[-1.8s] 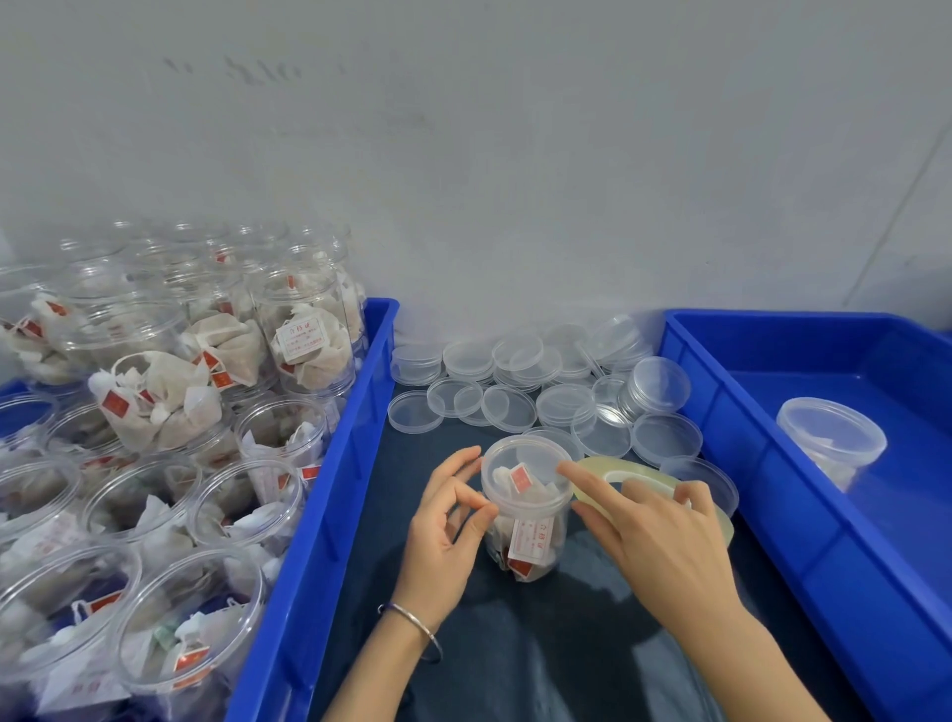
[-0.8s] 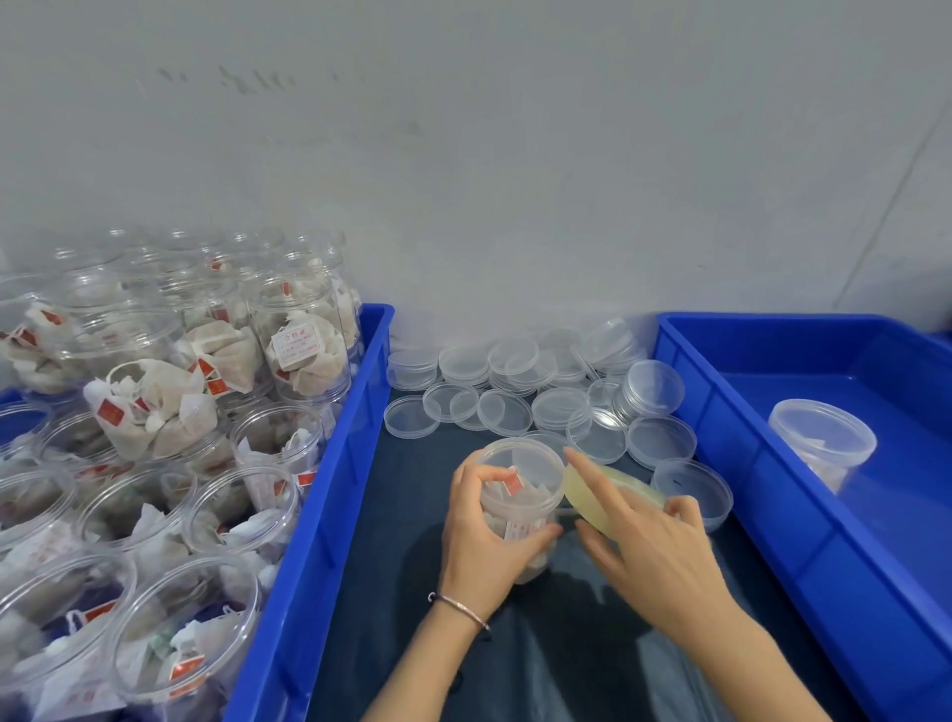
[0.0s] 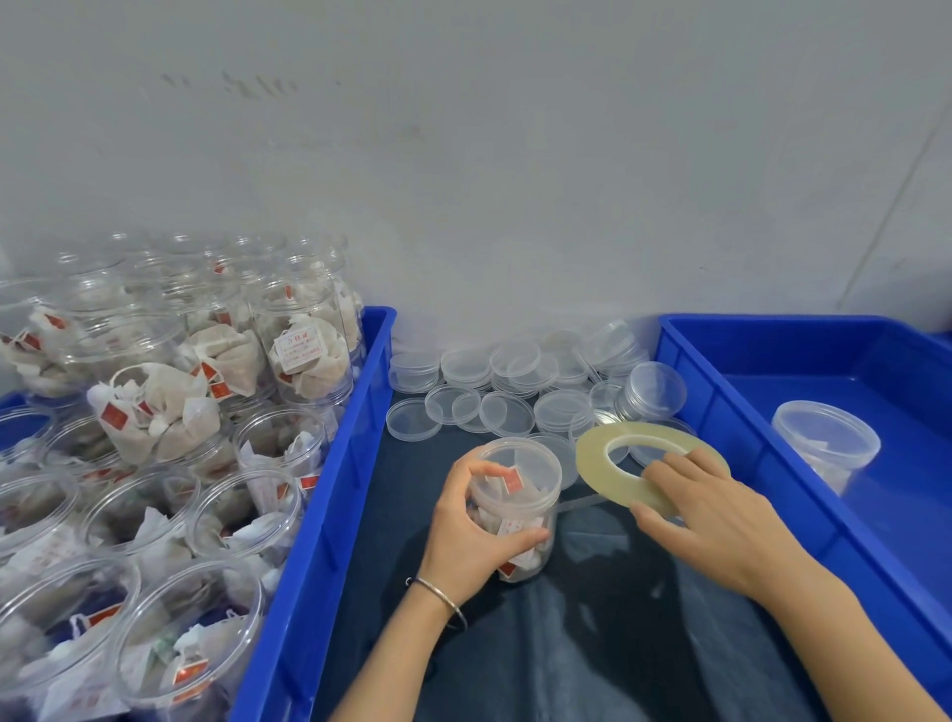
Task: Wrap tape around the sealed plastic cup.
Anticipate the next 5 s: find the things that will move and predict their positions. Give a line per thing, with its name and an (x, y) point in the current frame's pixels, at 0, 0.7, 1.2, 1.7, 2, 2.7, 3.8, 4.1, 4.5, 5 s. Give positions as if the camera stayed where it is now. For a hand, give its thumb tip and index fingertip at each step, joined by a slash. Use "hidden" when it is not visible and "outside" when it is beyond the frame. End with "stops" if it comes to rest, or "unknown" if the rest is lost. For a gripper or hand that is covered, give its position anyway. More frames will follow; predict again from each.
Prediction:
roll of clear yellowish tape: (652, 469) (603, 433) (579, 432) (598, 445) (609, 444) (632, 428) (608, 452) (616, 449) (628, 437) (605, 451)
left hand: (544, 540)/(504, 474) (532, 554)/(499, 463) (515, 562)/(494, 477) (540, 546)/(493, 450) (554, 513)/(496, 454) (541, 537)/(511, 460) (524, 532)/(495, 453) (571, 508)/(498, 447) (555, 535)/(512, 456) (548, 544)/(514, 449)
right hand: (630, 497)/(647, 498) (572, 461)/(598, 458) (561, 462)/(577, 467) (587, 466)/(588, 474) (585, 483)/(598, 468) (604, 463)/(637, 452) (594, 477)/(593, 473) (583, 496)/(589, 467) (594, 474)/(626, 469) (577, 475)/(601, 478)

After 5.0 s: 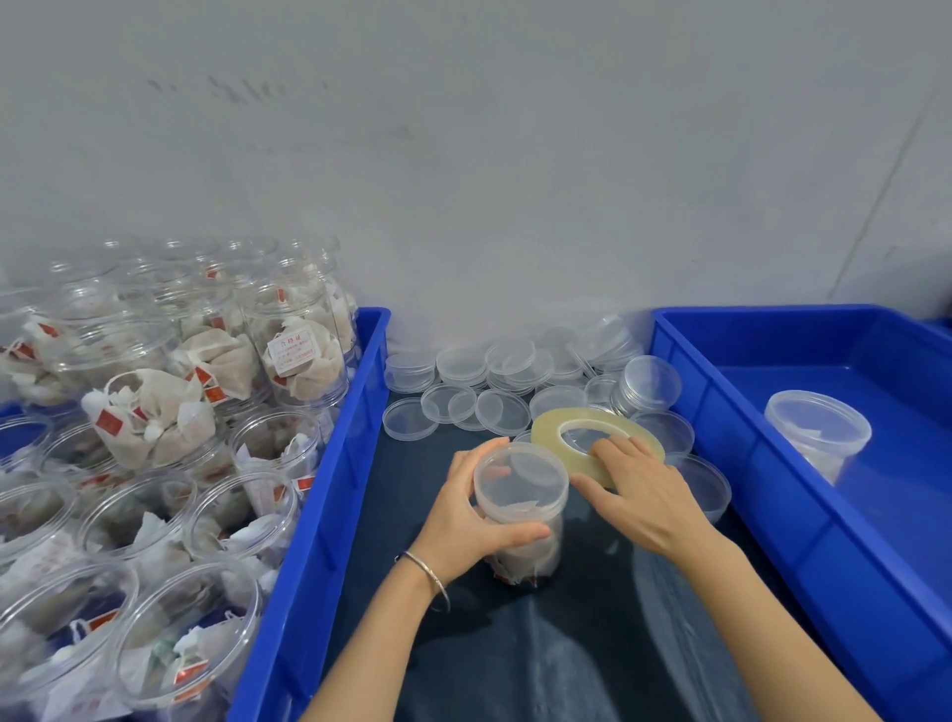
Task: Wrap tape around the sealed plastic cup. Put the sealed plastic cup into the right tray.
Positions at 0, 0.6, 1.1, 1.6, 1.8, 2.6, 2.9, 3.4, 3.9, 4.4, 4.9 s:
clear lidded plastic cup of tea bags: (522, 511) (525, 505) (530, 502) (527, 494) (527, 493) (520, 475) (509, 470) (492, 464) (516, 456) (861, 385) (864, 463)
roll of clear yellowish tape: (597, 445) (599, 455) (600, 456) (603, 447) (604, 446) (626, 465) (571, 467) (596, 496) (603, 508) stops
left hand: (543, 538)/(508, 445) (566, 522)/(500, 427) (564, 493)/(530, 427) (564, 467)/(549, 431) (560, 463)/(548, 431) (549, 450)/(543, 419) (520, 418)/(515, 404) (521, 468)/(515, 412) (545, 474)/(498, 387) unknown
right hand: (571, 470)/(595, 472) (572, 476)/(591, 476) (572, 477)/(589, 476) (567, 469)/(594, 477) (566, 468)/(596, 481) (569, 460)/(592, 484) (521, 476)/(542, 509) (547, 497)/(569, 512) (517, 505)/(539, 396) (831, 434)/(917, 338) (847, 470)/(909, 436)

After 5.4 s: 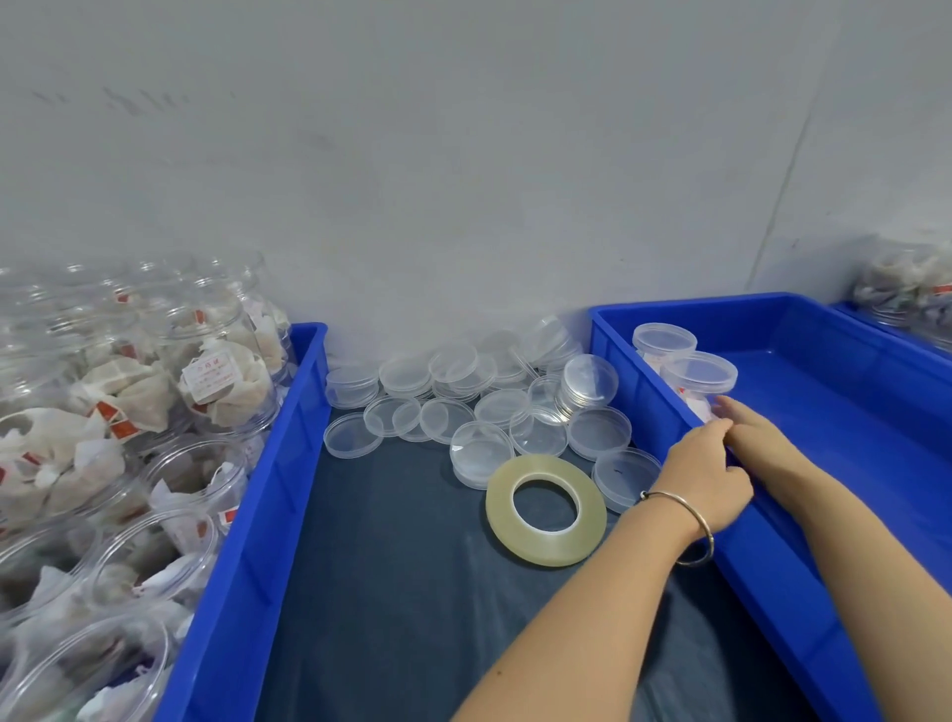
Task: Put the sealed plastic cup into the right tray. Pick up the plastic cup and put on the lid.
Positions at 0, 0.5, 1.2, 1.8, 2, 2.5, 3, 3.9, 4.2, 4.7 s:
clear plastic cup of tea bags with white label: (217, 369) (217, 369) (208, 369) (268, 361) (373, 403) (415, 515) (470, 536) (469, 552) stops
clear round plastic lid: (629, 476) (629, 476) (629, 476) (629, 476) (629, 476) (629, 476) (625, 473) (445, 501) stops
left hand: (719, 466)/(721, 423) (452, 475)/(474, 477) (250, 382)/(206, 317) (321, 383)/(276, 372) (401, 429)/(351, 398) (456, 534)/(396, 469) (506, 566)/(458, 486) (501, 551)/(483, 500) (484, 544)/(480, 478) (469, 544)/(452, 461)
right hand: (719, 432)/(717, 399) (476, 481)/(449, 467) (274, 495)/(291, 429) (311, 471)/(372, 383) (341, 460)/(392, 376) (496, 531)/(484, 449) (626, 468)/(635, 480) (406, 504)/(409, 469) (413, 515)/(420, 496) (416, 530)/(407, 494)

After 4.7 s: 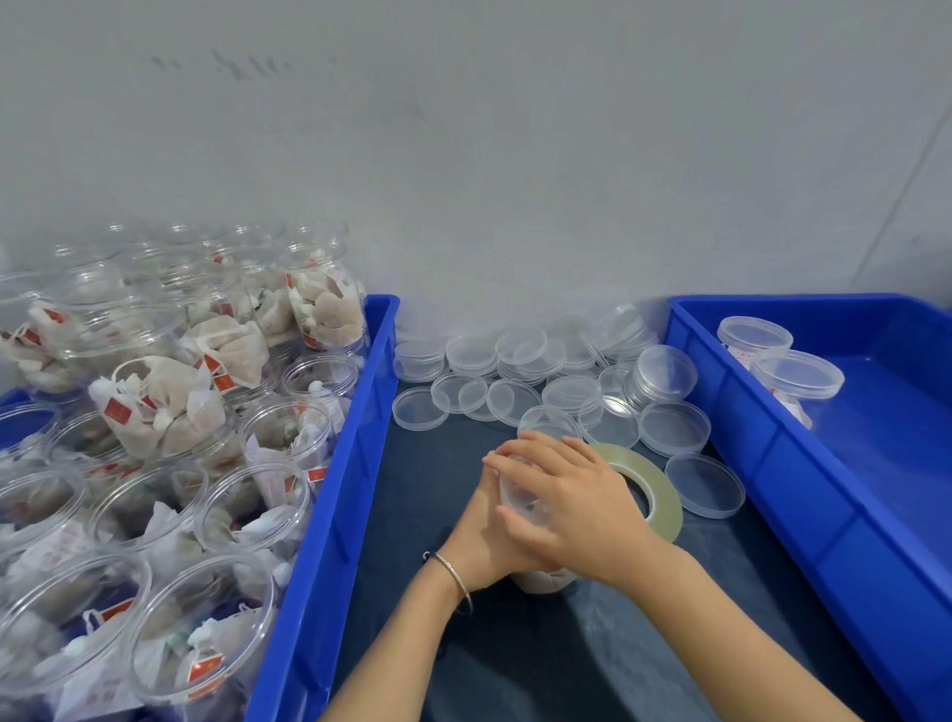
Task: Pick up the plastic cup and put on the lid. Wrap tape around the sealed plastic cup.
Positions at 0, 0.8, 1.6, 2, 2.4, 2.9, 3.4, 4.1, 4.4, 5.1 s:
roll of clear yellowish tape: (623, 496) (623, 496) (621, 498) (629, 467) (630, 476) (640, 478) (631, 479) (635, 476) (638, 483) (650, 481)
clear plastic cup of tea bags with white label: (541, 531) (545, 528) (522, 491) (530, 505) stops
clear round plastic lid: (534, 482) (542, 483) (522, 457) stops
left hand: (541, 527)/(527, 442) (582, 532)/(569, 488) (566, 514)/(501, 443) (585, 431)/(560, 379) (572, 430)/(577, 415) (586, 434)/(585, 428) (561, 433)/(567, 445) (593, 459)/(587, 445) (556, 440)/(569, 443) (482, 516)/(483, 478)
right hand: (499, 507)/(488, 471) (517, 515)/(500, 480) (604, 552)/(614, 527) (623, 487)/(631, 502) (606, 513)/(626, 514) (620, 523)/(639, 515) (607, 516)/(633, 512) (607, 518)/(633, 511) (612, 516)/(633, 509) (573, 503)/(561, 434)

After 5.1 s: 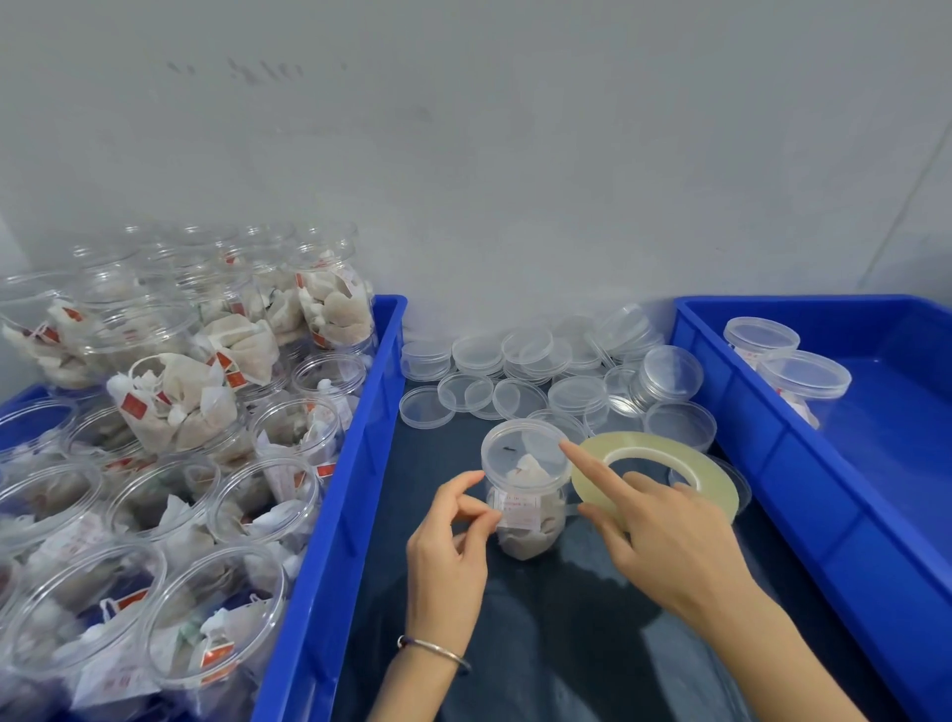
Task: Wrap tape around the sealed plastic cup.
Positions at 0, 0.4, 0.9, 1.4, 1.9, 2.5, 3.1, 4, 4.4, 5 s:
roll of clear yellowish tape: (654, 478) (653, 471) (651, 471) (649, 475) (651, 470) (689, 432) (618, 411) (616, 432) (650, 440) (700, 417)
left hand: (488, 512)/(489, 474) (483, 502)/(497, 468) (481, 489)/(491, 460) (482, 478)/(494, 461) (565, 498)/(500, 455) (550, 500)/(495, 454) (529, 532)/(493, 471) (574, 538)/(500, 446) (566, 515)/(506, 445) (555, 538)/(513, 446)
right hand: (578, 500)/(566, 432) (582, 507)/(566, 451) (577, 511)/(569, 462) (572, 513)/(567, 464) (566, 472)/(578, 399) (668, 462)/(694, 471) (581, 438)/(610, 431) (597, 474)/(615, 476) (624, 485)/(650, 475) (664, 447)/(695, 444)

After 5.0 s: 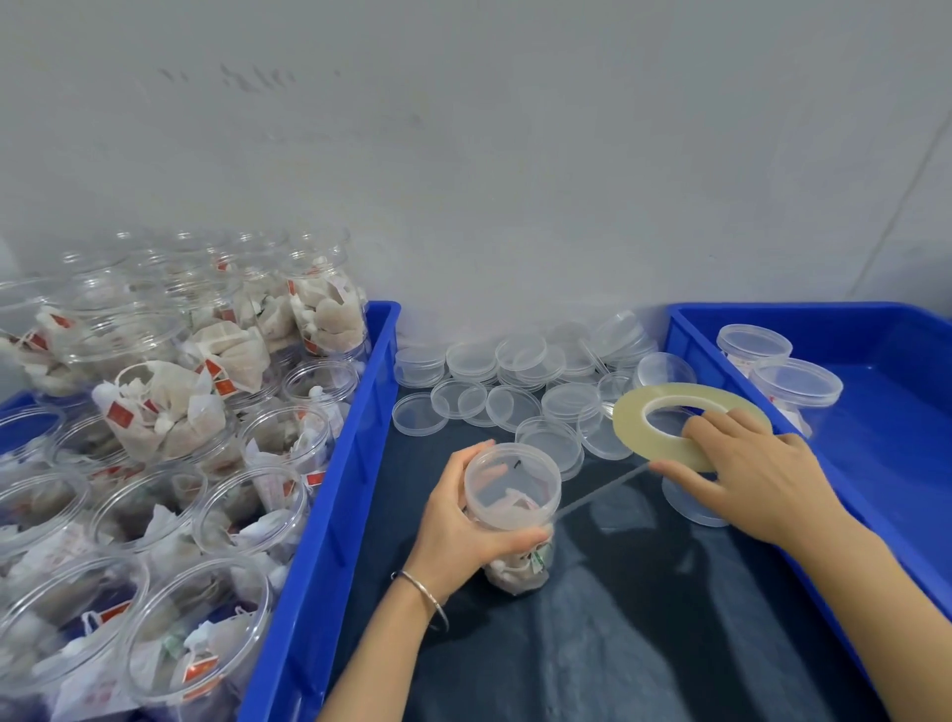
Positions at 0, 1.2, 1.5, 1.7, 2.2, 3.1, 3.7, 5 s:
roll of clear yellowish tape: (690, 426) (599, 443) (601, 444) (605, 441) (588, 455) (629, 439) (648, 442) (603, 444)
clear plastic cup of tea bags with white label: (513, 515) (532, 514) (532, 515) (529, 517) (521, 519) (528, 505) stops
clear round plastic lid: (512, 482) (532, 478) (530, 480) (528, 482) (521, 482) (530, 464) stops
left hand: (545, 549)/(503, 455) (504, 528)/(500, 450) (574, 555)/(507, 446) (567, 540)/(509, 464) (535, 549)/(518, 453) (587, 498)/(531, 420) (554, 518)/(526, 415) (578, 475)/(551, 438)
right hand: (654, 456)/(686, 454) (581, 460)/(602, 470) (576, 462)/(592, 463) (576, 468)/(593, 457) (579, 476)/(596, 479) (595, 470)/(616, 458) (616, 480)/(639, 472) (577, 468)/(592, 458)

